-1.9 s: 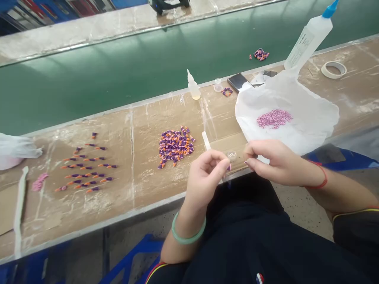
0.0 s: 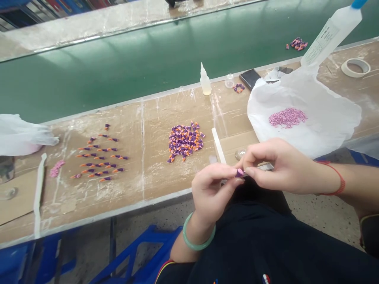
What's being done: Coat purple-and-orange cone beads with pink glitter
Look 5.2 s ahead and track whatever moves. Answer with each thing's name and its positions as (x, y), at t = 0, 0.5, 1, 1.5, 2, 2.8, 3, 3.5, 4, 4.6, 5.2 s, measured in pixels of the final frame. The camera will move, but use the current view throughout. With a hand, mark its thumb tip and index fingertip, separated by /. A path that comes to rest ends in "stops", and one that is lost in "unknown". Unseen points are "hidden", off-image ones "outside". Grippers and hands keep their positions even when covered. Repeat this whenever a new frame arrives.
purple-and-orange cone bead: (239, 173) (239, 172) (221, 168) (204, 166) stops
purple-and-orange cone bead: hidden hidden hidden hidden (173, 154) (224, 165) (259, 165) (272, 167) (271, 169) (271, 174) (270, 178)
left hand: (240, 181)/(237, 176) (240, 179)/(236, 174) (220, 170)/(223, 170) (183, 158)/(180, 159) (174, 156)/(169, 153) (225, 166)/(222, 166) (260, 165)/(260, 168) (278, 164)/(271, 171) (278, 162)/(265, 172) (268, 171)/(270, 180) (277, 170)/(267, 180)
right hand: (246, 174)/(251, 180) (246, 172)/(248, 181) (253, 154)/(248, 150) (293, 130)/(292, 129) (294, 128)/(292, 131) (280, 132)/(282, 136) (280, 147)/(286, 154) (280, 158)/(279, 168) (273, 160)/(280, 169) (281, 165)/(286, 175) (283, 177)/(282, 188)

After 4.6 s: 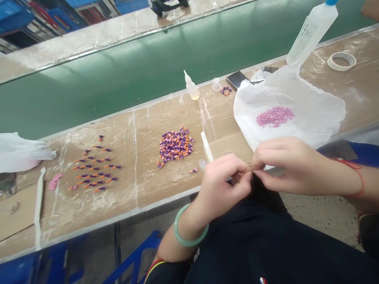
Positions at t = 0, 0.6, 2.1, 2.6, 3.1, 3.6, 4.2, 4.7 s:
purple-and-orange cone bead: (249, 176) (248, 182) (216, 172) (212, 173) (215, 186) (221, 186) (221, 184) (220, 180)
left hand: (248, 173)/(250, 183) (254, 173)/(246, 183) (221, 173)/(218, 174) (216, 176)/(214, 176) (219, 192)/(216, 189) (225, 191)/(220, 187) (226, 189)/(221, 186) (220, 182)/(219, 183)
right hand: (259, 167)/(264, 177) (259, 179)/(258, 190) (236, 157)/(239, 159) (228, 164)/(232, 168) (232, 182)/(233, 190) (233, 184)/(235, 192) (230, 181)/(237, 190) (233, 176)/(228, 177)

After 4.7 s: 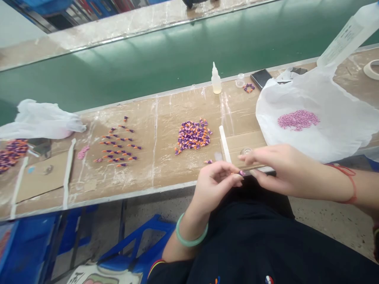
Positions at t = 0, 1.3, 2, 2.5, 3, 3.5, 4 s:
purple-and-orange cone bead: (241, 173) (202, 166) stops
purple-and-orange cone bead: hidden hidden (186, 166) (222, 172) (262, 167) hidden hidden
right hand: (256, 170)/(250, 171) (303, 132)/(301, 135) (290, 130)/(291, 134) (301, 123)/(302, 120) (291, 137)/(291, 142) (274, 151)/(276, 154) (282, 161)/(280, 167)

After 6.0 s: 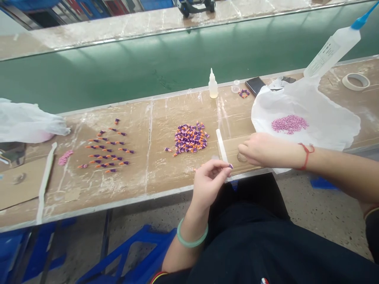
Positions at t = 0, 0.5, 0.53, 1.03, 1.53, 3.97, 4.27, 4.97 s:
purple-and-orange cone bead: (230, 166) (238, 172) (239, 172) (243, 175) (245, 175) (196, 169) stops
left hand: (234, 168)/(230, 169) (240, 180)/(237, 174) (240, 181)/(237, 175) (243, 183)/(242, 178) (246, 182)/(244, 180) (167, 152)/(170, 154) (164, 157)/(163, 160) (163, 155)/(165, 156)
right hand: (245, 155)/(251, 159) (246, 170)/(256, 175) (247, 170)/(256, 175) (252, 174)/(258, 180) (254, 175)/(259, 181) unknown

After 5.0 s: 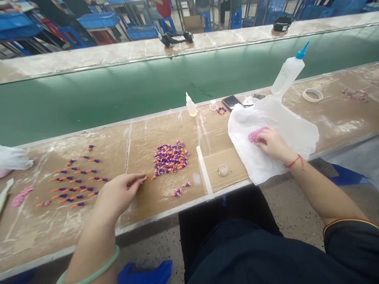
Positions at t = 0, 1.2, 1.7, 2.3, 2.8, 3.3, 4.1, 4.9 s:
purple-and-orange cone bead: (144, 179) (175, 198) hidden hidden hidden hidden (207, 181) (201, 186)
left hand: (142, 180)/(145, 180) (173, 200)/(171, 204) (222, 190)/(221, 198) (249, 169)/(250, 173) (241, 177)/(241, 185) (240, 183)/(237, 191) (211, 183)/(211, 181) (209, 187)/(207, 188)
right hand: (258, 142)/(259, 146) (260, 140)/(263, 143) (256, 149)/(258, 152) (249, 167)/(253, 172) (246, 175)/(248, 182) (248, 182)/(249, 188) (229, 167)/(235, 172) (228, 170)/(231, 174)

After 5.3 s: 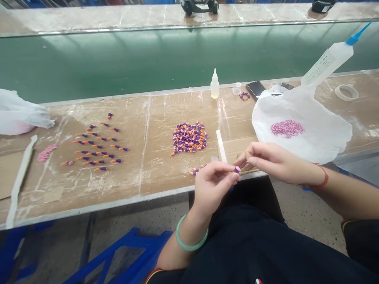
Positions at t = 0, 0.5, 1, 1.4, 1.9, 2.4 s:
purple-and-orange cone bead: (237, 170) (253, 181) (260, 185) (260, 187) (258, 186) (267, 195)
left hand: (240, 175)/(235, 172) (255, 186)/(250, 182) (263, 191)/(258, 188) (261, 194)/(258, 191) (258, 192)/(257, 192) (259, 197)/(267, 198)
right hand: (247, 160)/(250, 166) (261, 178)/(272, 186) (267, 184)/(280, 193) (267, 186)/(268, 198) (265, 185)/(267, 197) (273, 191)/(272, 199)

